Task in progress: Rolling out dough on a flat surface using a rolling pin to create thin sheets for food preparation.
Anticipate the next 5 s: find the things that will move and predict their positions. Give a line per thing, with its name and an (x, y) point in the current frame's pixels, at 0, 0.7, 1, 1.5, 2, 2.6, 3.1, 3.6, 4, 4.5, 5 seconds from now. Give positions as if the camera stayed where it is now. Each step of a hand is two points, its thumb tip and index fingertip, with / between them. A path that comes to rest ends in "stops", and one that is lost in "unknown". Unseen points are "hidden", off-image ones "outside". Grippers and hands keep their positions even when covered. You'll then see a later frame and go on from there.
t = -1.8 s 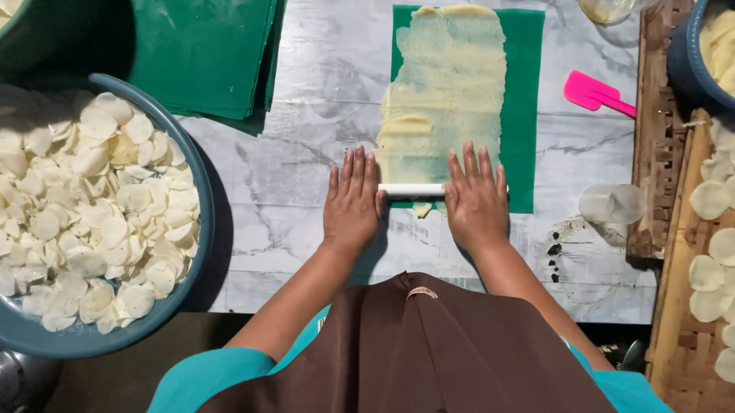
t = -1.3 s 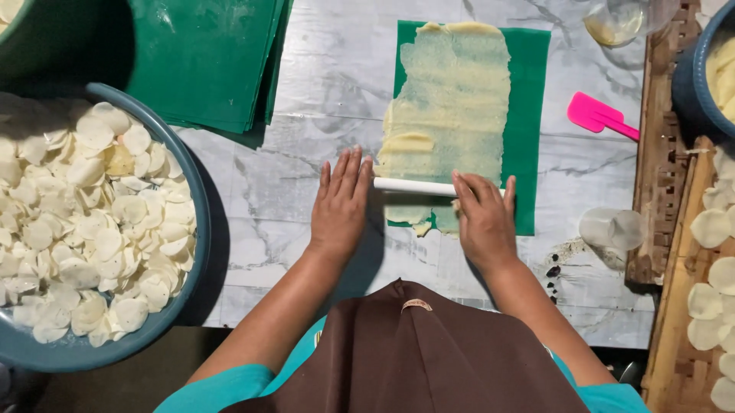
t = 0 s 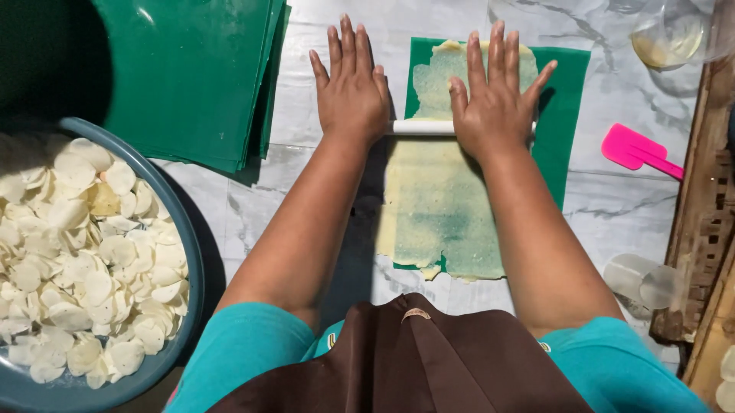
white rolling pin: (450, 128) (449, 167) (437, 169) (431, 210) (433, 220) (420, 266) (445, 196) (460, 112) (456, 115) (456, 104) (457, 82)
left hand: (378, 70)/(360, 27) (386, 160)/(368, 121) (387, 101)/(360, 62) (385, 187)/(365, 147) (377, 158)/(347, 119) (369, 265)/(350, 229) (363, 200)/(377, 177) (390, 54)/(372, 10) (388, 67)/(369, 19) (384, 37)/outside (389, 6)/outside
right hand: (453, 80)/(473, 34) (455, 175)/(485, 137) (484, 104)/(514, 66) (463, 201)/(492, 165) (473, 170)/(499, 131) (460, 273)/(473, 238) (480, 208)/(485, 179) (457, 53)/(491, 1) (457, 68)/(491, 18) (451, 85)/(471, 41) (451, 26)/outside

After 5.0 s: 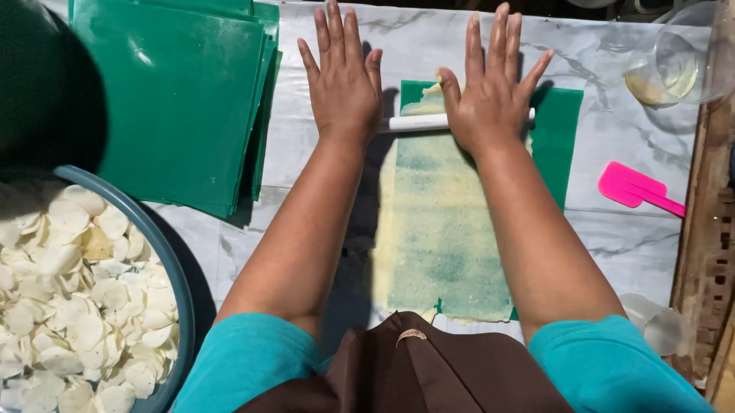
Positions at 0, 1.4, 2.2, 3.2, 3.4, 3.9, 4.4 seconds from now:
white rolling pin: (448, 120) (456, 109) (442, 71) (444, 288) (430, 297) (419, 351) (416, 356)
left hand: (378, 48)/(350, 8) (405, 117)/(400, 98) (430, 43)/(402, 24) (403, 247)/(393, 211) (391, 276)/(394, 259) (367, 331)/(377, 319) (365, 341)/(376, 330)
right hand: (440, 68)/(475, 16) (488, 123)/(483, 89) (472, 4)/outside (485, 248)/(503, 213) (470, 300)/(475, 277) (446, 332)/(446, 322) (444, 324)/(444, 318)

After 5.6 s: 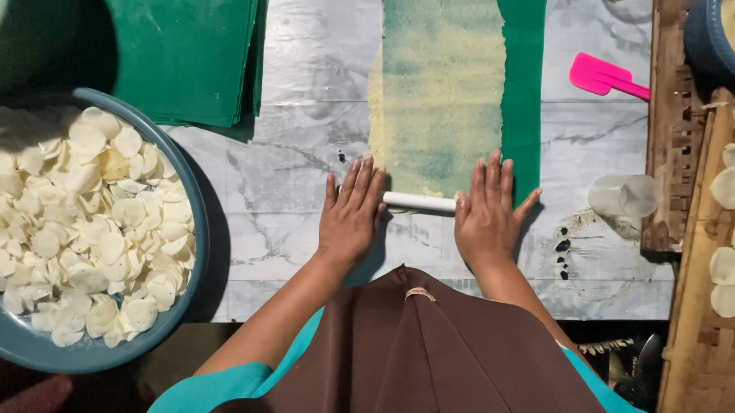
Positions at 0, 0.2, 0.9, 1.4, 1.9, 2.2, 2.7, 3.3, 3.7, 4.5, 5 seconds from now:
white rolling pin: (423, 203) (426, 191) (434, 201) (424, 118) (428, 52) (419, 53) (419, 60) (424, 70) (419, 24) (420, 2) outside
left hand: (384, 199)/(383, 166) (388, 172)/(377, 138) (374, 194)/(385, 181) (373, 124)/(363, 91) outside outside (363, 10)/outside (385, 94)/(377, 70) (371, 38)/(363, 11) outside (362, 3)/outside
right hand: (462, 190)/(480, 159) (462, 164)/(480, 130) (477, 214)/(475, 191) (434, 138)/(452, 97) outside outside outside (399, 24)/(397, 13) (416, 14)/outside outside outside

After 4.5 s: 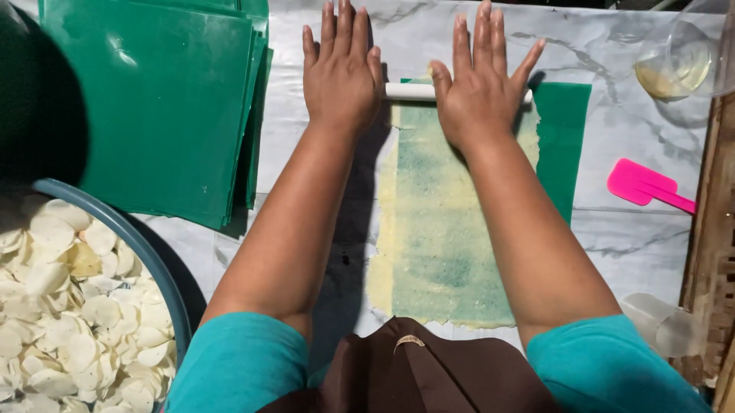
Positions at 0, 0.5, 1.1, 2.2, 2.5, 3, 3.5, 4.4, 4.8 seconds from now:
white rolling pin: (446, 93) (440, 76) (440, 137) (442, 290) (442, 323) (375, 253) (357, 275) (358, 274) (363, 276)
left hand: (376, 53)/(361, 9) (379, 90)/(373, 68) (377, 159)/(375, 119) (392, 300)/(391, 262) (391, 322)/(397, 305) (389, 304)/(387, 301) (390, 310)/(388, 314) (391, 310)/(391, 314) (396, 312)/(396, 313)
right hand: (433, 63)/(459, 17) (454, 43)/(463, 3) (448, 142)/(461, 99) (458, 305)/(467, 270) (467, 351)/(464, 330) outside outside outside outside

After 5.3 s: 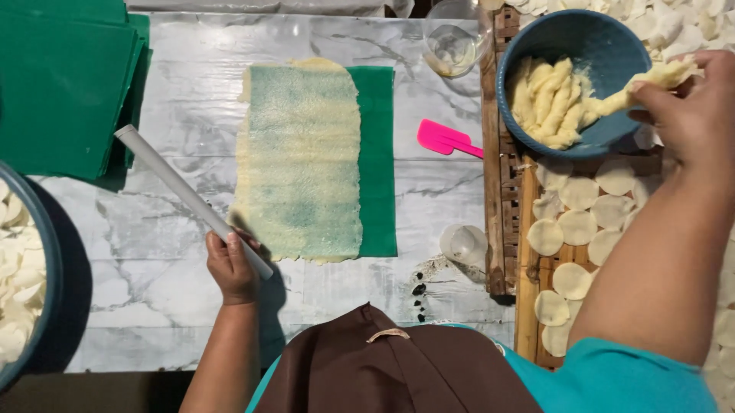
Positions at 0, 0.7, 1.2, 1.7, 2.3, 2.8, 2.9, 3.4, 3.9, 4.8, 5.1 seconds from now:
white rolling pin: (194, 203) (204, 192) (322, 150) (352, 182) (362, 187) (366, 198) (363, 198) (361, 188) (361, 179) (363, 184) (364, 195)
elongated lump of yellow dough: (652, 83) (368, 178) (366, 179) (367, 182) (370, 182) (371, 180) (371, 175) (371, 177) stops
left hand: (228, 235)/(237, 238) (241, 234)/(247, 232) (294, 194)/(284, 183) (341, 184)/(332, 148) (336, 175)/(324, 147) (338, 200)/(342, 171) (336, 199)/(337, 169) (328, 167)/(318, 137) (328, 150)/(316, 120) (333, 162)/(323, 134) (341, 191)/(338, 160)
right hand: (627, 86)/(667, 66) (352, 178)/(381, 158) (393, 165)/(392, 131) (379, 179)/(394, 147) (383, 184)/(401, 151) (409, 210)/(395, 189) (398, 210)/(396, 180) (386, 178)/(404, 149) (385, 159)/(403, 128) (393, 169)/(414, 142) (393, 202)/(396, 177)

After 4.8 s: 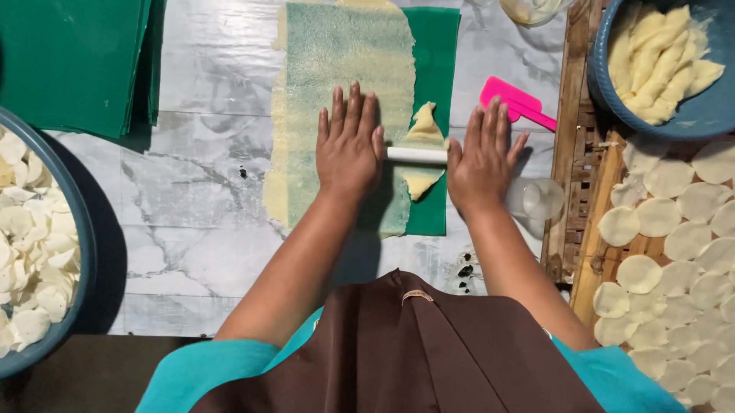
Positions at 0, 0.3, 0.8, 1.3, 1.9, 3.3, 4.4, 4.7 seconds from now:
white rolling pin: (415, 155) (416, 168) (415, 166) (415, 178) (434, 168) (414, 196) (413, 206) (410, 219)
small clear plastic cup: (534, 198) (534, 198) (534, 198) (534, 198) (536, 169) (533, 151) stops
left hand: (384, 128)/(372, 93) (392, 163)/(390, 127) (386, 136)/(378, 101) (384, 168)/(374, 131) (390, 177)/(394, 155) (385, 199)/(380, 161) (383, 184)/(370, 147) (381, 210)/(371, 174)
right hand: (450, 138)/(478, 107) (447, 176)/(453, 149) (450, 149)/(476, 117) (446, 169)/(472, 136) (514, 188)/(521, 177) (434, 212)/(453, 172) (431, 206)/(452, 166) (430, 237)/(450, 195)

